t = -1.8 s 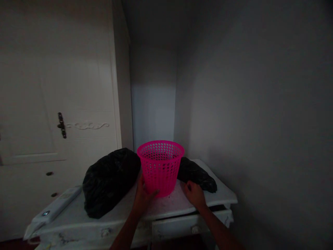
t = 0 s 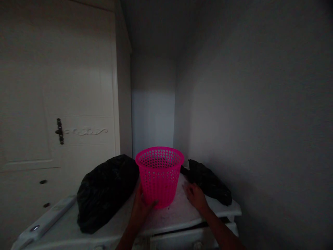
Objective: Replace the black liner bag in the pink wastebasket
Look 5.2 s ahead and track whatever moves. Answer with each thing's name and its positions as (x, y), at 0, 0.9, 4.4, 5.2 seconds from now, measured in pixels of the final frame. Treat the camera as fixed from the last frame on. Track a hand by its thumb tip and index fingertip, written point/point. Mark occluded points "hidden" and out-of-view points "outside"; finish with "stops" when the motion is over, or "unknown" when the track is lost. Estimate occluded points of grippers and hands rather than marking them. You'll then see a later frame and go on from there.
open black liner bag: (107, 191) (107, 191) (152, 135) (156, 158)
right hand: (188, 187)/(186, 190) (187, 185)/(187, 196) (179, 115)/(176, 116) (185, 160)/(182, 155)

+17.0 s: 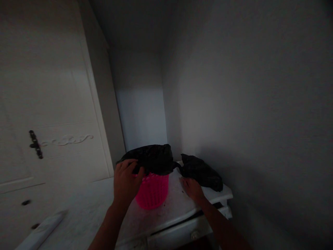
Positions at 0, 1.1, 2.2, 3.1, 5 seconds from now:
knotted black trash bag: (202, 172) (202, 172) (202, 172) (202, 172) (201, 164)
open black liner bag: (149, 160) (147, 158) (143, 159) (138, 156) (80, 210)
left hand: (141, 166)/(140, 167) (146, 164)/(146, 168) (120, 169)/(122, 164) (106, 163)/(104, 152) (96, 221)/(58, 223)
right hand: (184, 179)/(183, 183) (168, 140)/(166, 143) (160, 144)/(156, 143) (166, 132)/(164, 129) (200, 152)/(195, 152)

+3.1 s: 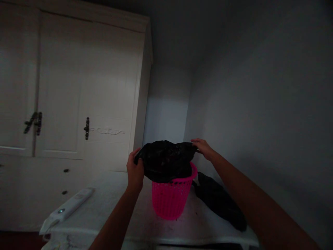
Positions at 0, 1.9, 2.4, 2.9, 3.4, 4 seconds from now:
knotted black trash bag: (219, 201) (222, 189) (213, 140) (179, 149) (177, 167) (176, 170)
open black liner bag: (165, 160) (117, 191) stops
left hand: (141, 159)/(140, 149) (124, 206)/(100, 195) (166, 176)/(167, 169) (169, 170)/(172, 163) (172, 158)/(173, 153) (165, 158)/(172, 153)
right hand: (192, 145)/(190, 141) (224, 176)/(217, 173) (234, 122)/(228, 121) (196, 141)/(192, 139) (186, 156)/(183, 145) (185, 160)/(181, 159)

